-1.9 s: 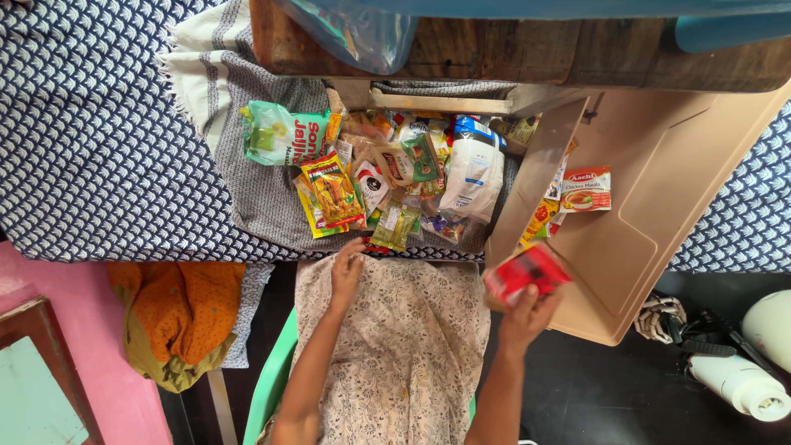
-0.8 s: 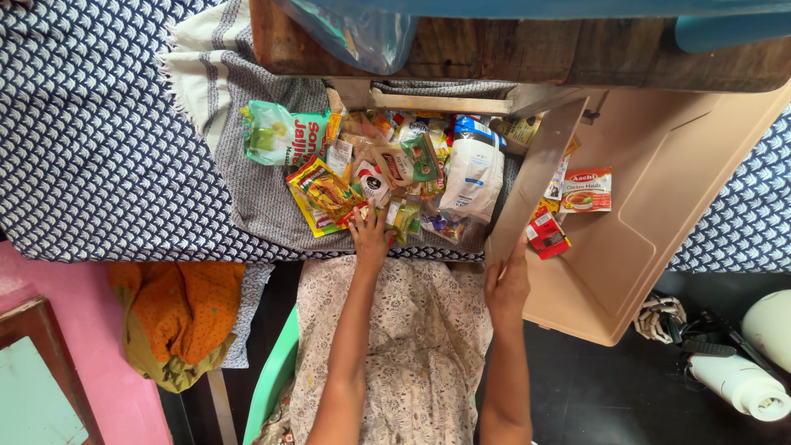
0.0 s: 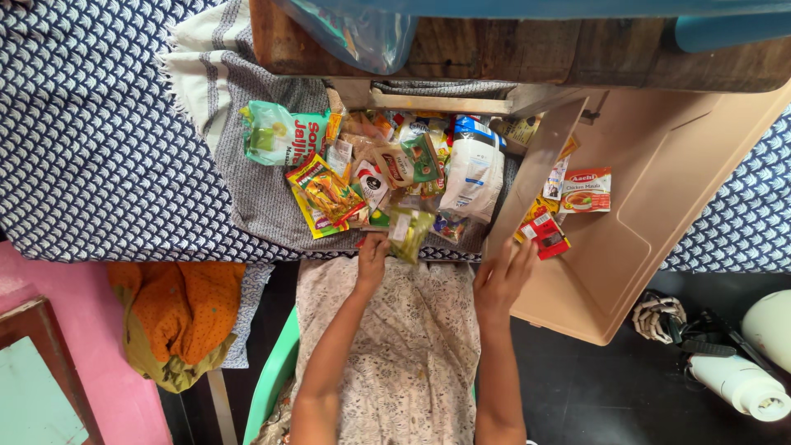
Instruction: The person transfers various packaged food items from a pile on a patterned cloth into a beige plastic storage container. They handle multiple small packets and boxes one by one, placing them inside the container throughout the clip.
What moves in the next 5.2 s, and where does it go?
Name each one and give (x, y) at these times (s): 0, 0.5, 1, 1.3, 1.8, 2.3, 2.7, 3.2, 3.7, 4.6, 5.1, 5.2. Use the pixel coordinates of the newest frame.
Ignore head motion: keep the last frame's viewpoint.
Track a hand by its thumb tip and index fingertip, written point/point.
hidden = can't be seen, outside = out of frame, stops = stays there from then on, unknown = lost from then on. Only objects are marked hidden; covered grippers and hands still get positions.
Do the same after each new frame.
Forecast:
clear olive-green packet with white label: (409, 232) (396, 271) (546, 250) hidden hidden hidden hidden hidden hidden hidden hidden hidden
yellow and red spice packet: (325, 189) (325, 189) (328, 190) (334, 192) (379, 255) (422, 287) (421, 292) (397, 297) (406, 299) (416, 296) (486, 298) (543, 294)
left hand: (389, 239)/(388, 241) (371, 262)/(376, 261) (342, 215)/(318, 198) (337, 212)/(322, 194) (373, 273)/(377, 252) (402, 300)/(408, 296) (399, 293)/(400, 285) (380, 292)/(382, 287) (379, 299)/(382, 296) (397, 299)/(396, 292) (365, 262)/(362, 244) (358, 249)/(346, 227)
right hand: (492, 262)/(510, 248) (405, 280)/(415, 264) (534, 265)/(588, 277) (519, 252)/(557, 247) (424, 283)/(435, 272) (431, 299)/(424, 290) (425, 294)/(429, 283) (416, 301)/(419, 297) (414, 311)/(424, 286) (413, 302)/(417, 294) (480, 310)/(497, 287) (532, 303)/(554, 287)

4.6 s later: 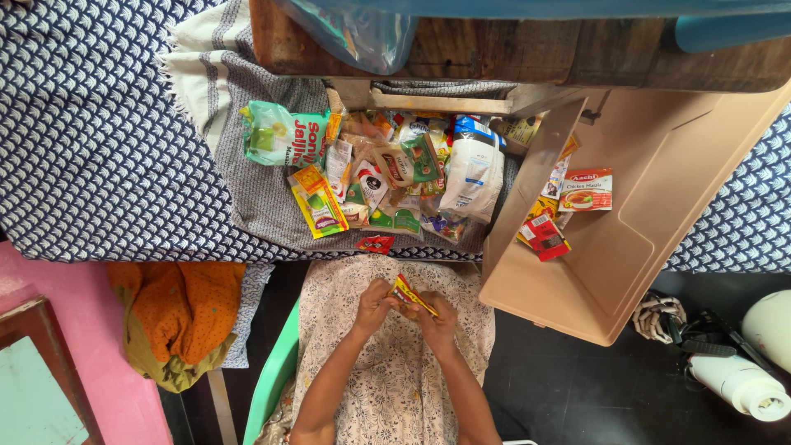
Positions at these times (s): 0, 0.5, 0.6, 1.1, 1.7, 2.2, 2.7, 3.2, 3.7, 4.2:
yellow and red spice packet: (414, 297) (484, 300) (540, 296) (531, 225) stops
tan and green packet: (409, 162) (409, 162) (409, 162) (409, 162) (405, 162) (403, 202) (403, 198) (414, 194) (543, 192) (569, 168)
left hand: (396, 299)/(394, 293) (364, 262)/(361, 244) (357, 250)/(345, 228) (394, 219)/(353, 175) (379, 221)/(363, 189) (380, 225)/(382, 210) (386, 210)/(390, 204) (389, 202)/(393, 194) (376, 212)/(373, 193) (391, 212)/(393, 192)
right hand: (412, 303)/(415, 295) (479, 311)/(495, 288) (530, 305)/(553, 288) (546, 258)/(560, 242) (400, 159)/(399, 134) (420, 202)/(427, 189) (413, 196)/(422, 189) (427, 183)/(442, 174) (559, 215)/(568, 204) (459, 214)/(460, 193)

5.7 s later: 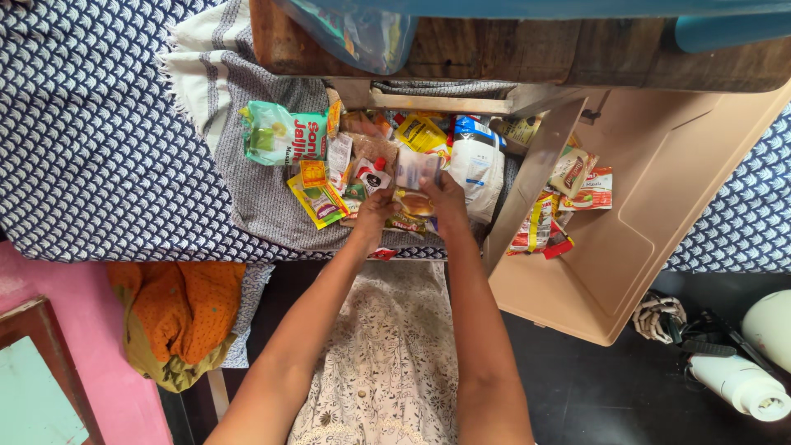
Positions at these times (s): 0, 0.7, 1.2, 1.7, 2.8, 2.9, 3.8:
small clear packet with white print: (417, 169) (577, 193) hidden hidden hidden hidden hidden
olive-green Aachi masala packet: (412, 210) (394, 217) (408, 198) (410, 206) (605, 200) (572, 178) (572, 178)
white packet with red and black logo: (372, 178) (372, 178) (372, 178) (372, 178) (372, 181) (372, 181) (384, 199)
left hand: (398, 205)/(397, 193) (385, 210)/(388, 201) (394, 215)/(392, 195) (392, 217)/(393, 203) (383, 210)/(384, 185) (381, 209)/(379, 184) (369, 204)/(353, 180)
right hand: (426, 182)/(426, 176) (569, 221)/(613, 220) (412, 199)/(420, 192) (415, 209)/(422, 193) (571, 223)/(568, 216) (500, 209)/(506, 201) (402, 198)/(409, 178)

